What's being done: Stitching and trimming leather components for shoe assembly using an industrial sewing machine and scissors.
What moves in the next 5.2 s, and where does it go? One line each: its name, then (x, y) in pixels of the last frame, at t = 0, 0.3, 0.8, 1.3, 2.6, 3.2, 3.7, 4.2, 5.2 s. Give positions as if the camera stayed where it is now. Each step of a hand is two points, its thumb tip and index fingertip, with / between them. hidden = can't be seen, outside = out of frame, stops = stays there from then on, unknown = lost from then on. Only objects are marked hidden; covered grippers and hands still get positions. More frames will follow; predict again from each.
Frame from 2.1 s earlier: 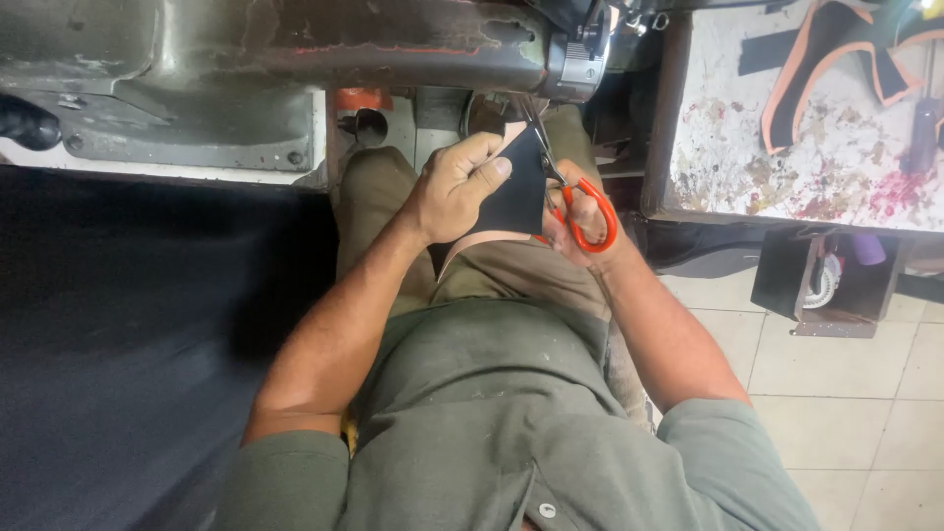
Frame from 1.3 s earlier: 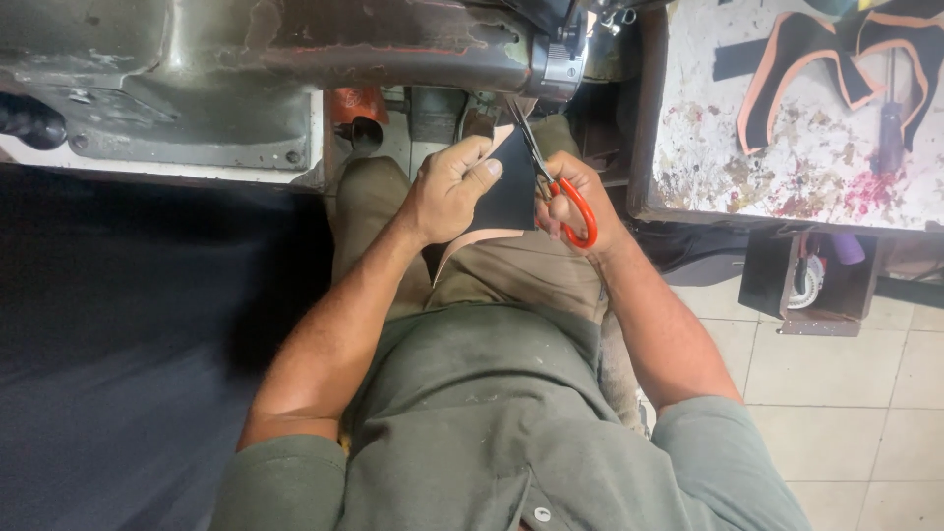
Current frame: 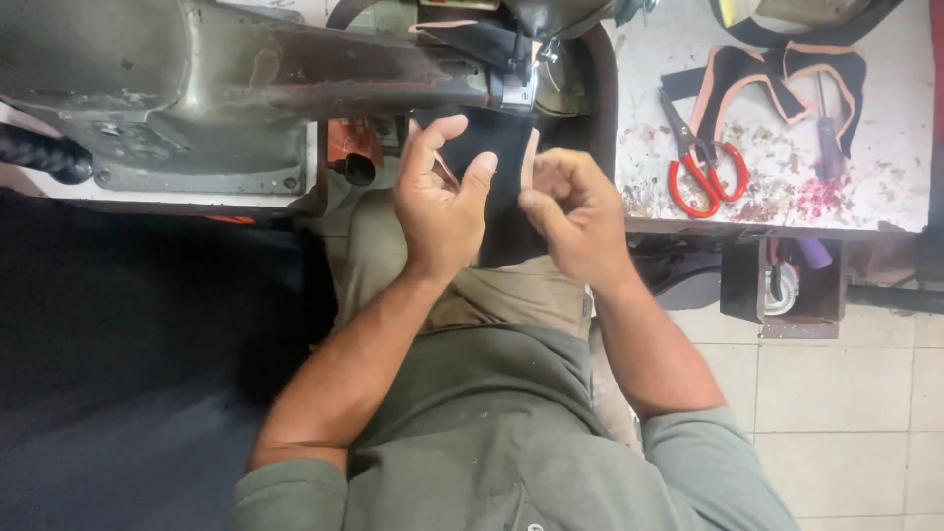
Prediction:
black leather piece with peach trim: (499, 184) (514, 183) (520, 182) (514, 177) (514, 166) (515, 166) (502, 142) (505, 148) (503, 154)
left hand: (483, 156)/(462, 126) (471, 148)/(502, 125) (484, 128)/(513, 113) (479, 127)/(513, 113) (479, 127)/(515, 109) (474, 122)/(513, 104) (542, 209)/(531, 164) (534, 203)/(529, 168) (532, 206)/(528, 169)
right hand: (526, 193)/(534, 169) (533, 166)/(538, 127) (541, 154)/(538, 117) (534, 156)/(532, 120) (594, 132)/(604, 120) (592, 134)/(601, 126) (592, 137)/(601, 124) (593, 138)/(600, 127) (593, 141)/(597, 132)

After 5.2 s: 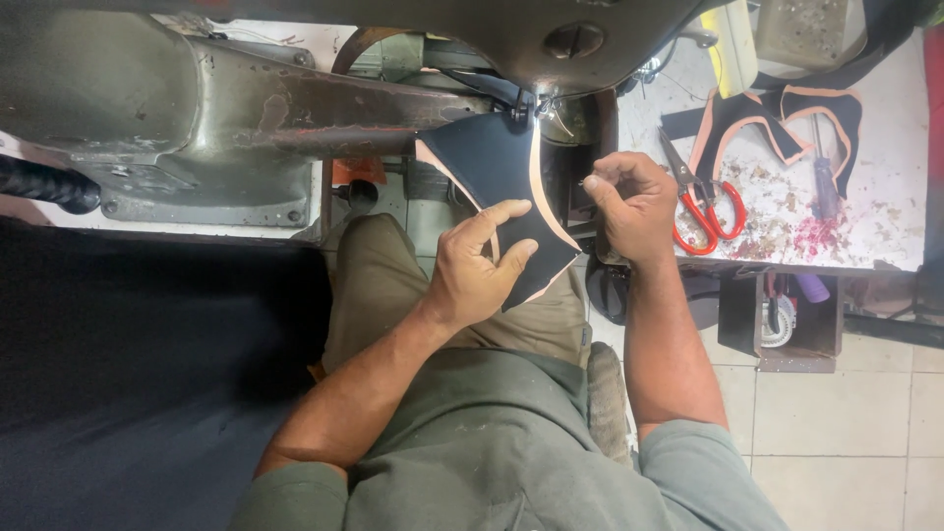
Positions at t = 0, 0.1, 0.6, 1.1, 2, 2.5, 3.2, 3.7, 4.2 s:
black leather piece with peach trim: (504, 189) (504, 189) (505, 188) (507, 186) (508, 163) (509, 145) (507, 125) (506, 113) (507, 106)
left hand: (532, 240)/(529, 204) (532, 240)/(529, 205) (532, 238)/(528, 203) (533, 238)/(529, 203) (525, 221)/(522, 184) (512, 211)/(510, 171) (489, 183)/(492, 145) (478, 161)/(490, 130) (467, 134)/(458, 138)

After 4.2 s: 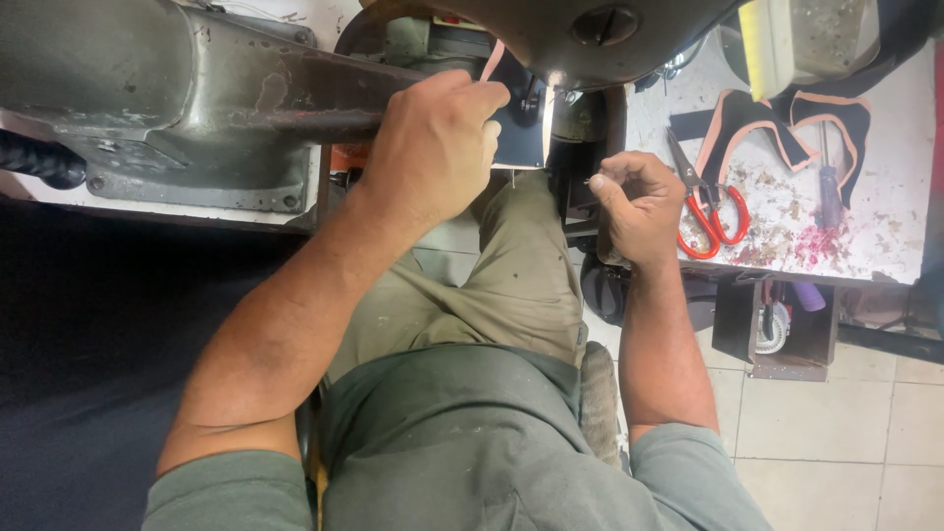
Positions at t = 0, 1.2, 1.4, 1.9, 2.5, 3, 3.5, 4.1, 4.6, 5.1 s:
orange-handled scissors: (704, 199) (704, 199) (704, 199) (704, 199) (704, 199) (698, 208) (704, 239) (583, 210) (586, 213) (592, 215)
black leather piece with peach trim: (519, 100) (512, 82) (492, 94) (507, 143) stops
black leather piece with peach trim: (497, 75) (497, 75) (497, 75) (497, 75) (497, 75) (519, 172) (512, 227) (528, 224) (562, 222) (590, 225)
left hand: (476, 128)/(468, 132) (472, 67)/(489, 82) (466, 57)/(436, 99) (469, 261)/(468, 246) (498, 227)/(479, 174) (505, 182)/(503, 175) (494, 226)/(510, 188) (496, 228)/(517, 195) (505, 228)/(510, 193) (523, 233)/(531, 205)
right hand: (597, 174)/(605, 170) (596, 175)/(603, 171) (630, 194)/(636, 206) (850, 153)/(887, 136) (857, 154)/(896, 144) (697, 214)/(704, 206) (684, 239)/(708, 189) (556, 252)/(587, 201) (570, 254)/(587, 200) (577, 260)/(603, 210)

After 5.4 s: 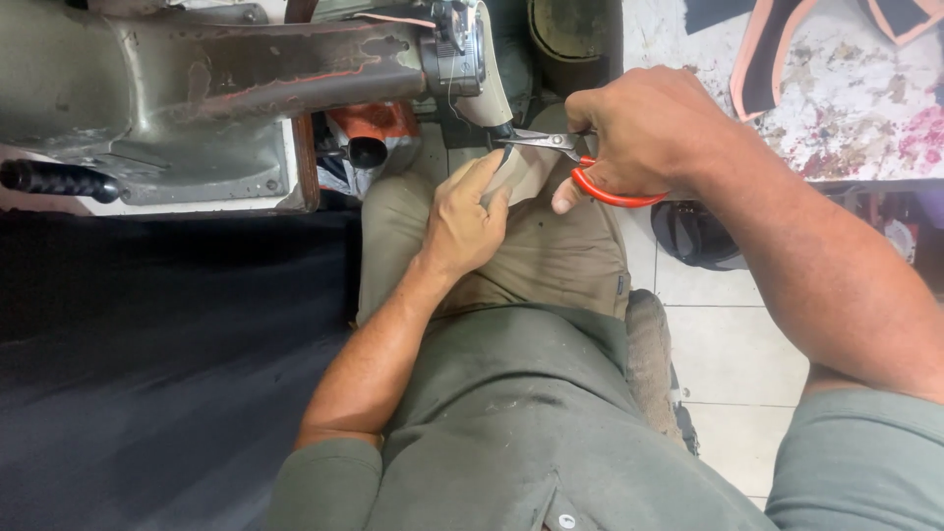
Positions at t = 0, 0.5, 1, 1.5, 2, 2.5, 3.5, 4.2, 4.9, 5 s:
orange-handled scissors: (578, 150) (578, 145) (696, 82) (706, 88) stops
black leather piece with peach trim: (521, 173) (525, 183) (483, 212) (449, 238) (454, 232) (433, 226) (435, 209) (418, 229) (416, 225) (415, 218)
left hand: (500, 187)/(504, 151) (497, 203)/(514, 163) (461, 229)/(468, 190) (437, 252)/(434, 220) (442, 247)/(443, 214) (425, 243)/(423, 211) (412, 271)/(426, 281) (426, 216)/(423, 169) (403, 196)/(418, 182) (406, 193)/(422, 175)
right hand: (551, 213)/(586, 142) (586, 163)/(585, 135) (721, 55)/(705, 12) outside outside/(575, 1) (501, 180)/(504, 185) (504, 187)/(462, 196) (551, 261)/(608, 207) (473, 79)/(459, 4) (468, 55)/outside

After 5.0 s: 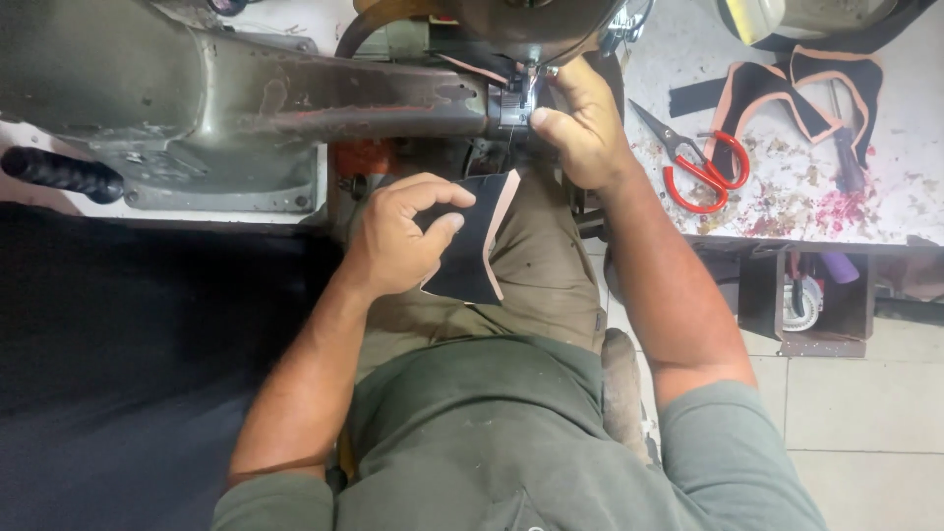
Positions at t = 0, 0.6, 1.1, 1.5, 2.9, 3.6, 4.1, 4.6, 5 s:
black leather piece with peach trim: (472, 239) (478, 210) (493, 201) (498, 200) (490, 153) (493, 152) (498, 162) (517, 186) (516, 184)
left hand: (450, 219)/(469, 204) (463, 166)/(481, 148) (484, 138)/(505, 117) (485, 142)/(503, 117) unknown
right hand: (533, 109)/(511, 51) (518, 110)/(532, 75) (544, 106)/(537, 85) (540, 98)/(536, 81) (532, 105)/(527, 70) (531, 102)/(525, 52) (537, 122)/(544, 56) (536, 109)/(534, 94) (545, 107)/(538, 95)

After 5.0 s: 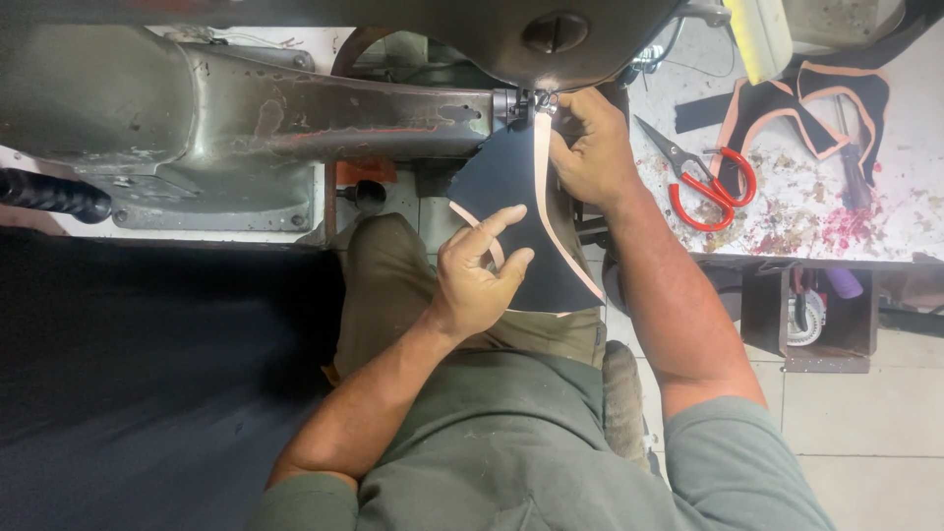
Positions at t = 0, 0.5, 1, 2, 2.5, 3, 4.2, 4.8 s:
black leather piece with peach trim: (516, 204) (516, 202) (511, 199) (510, 195) (508, 183) (507, 174) (510, 159) (507, 148)
left hand: (523, 250)/(521, 210) (522, 247)/(520, 208) (530, 249)/(515, 205) (524, 250)/(517, 208) (524, 243)/(513, 199) (522, 238)/(511, 191) (518, 232)/(510, 207) (505, 217)/(500, 190)

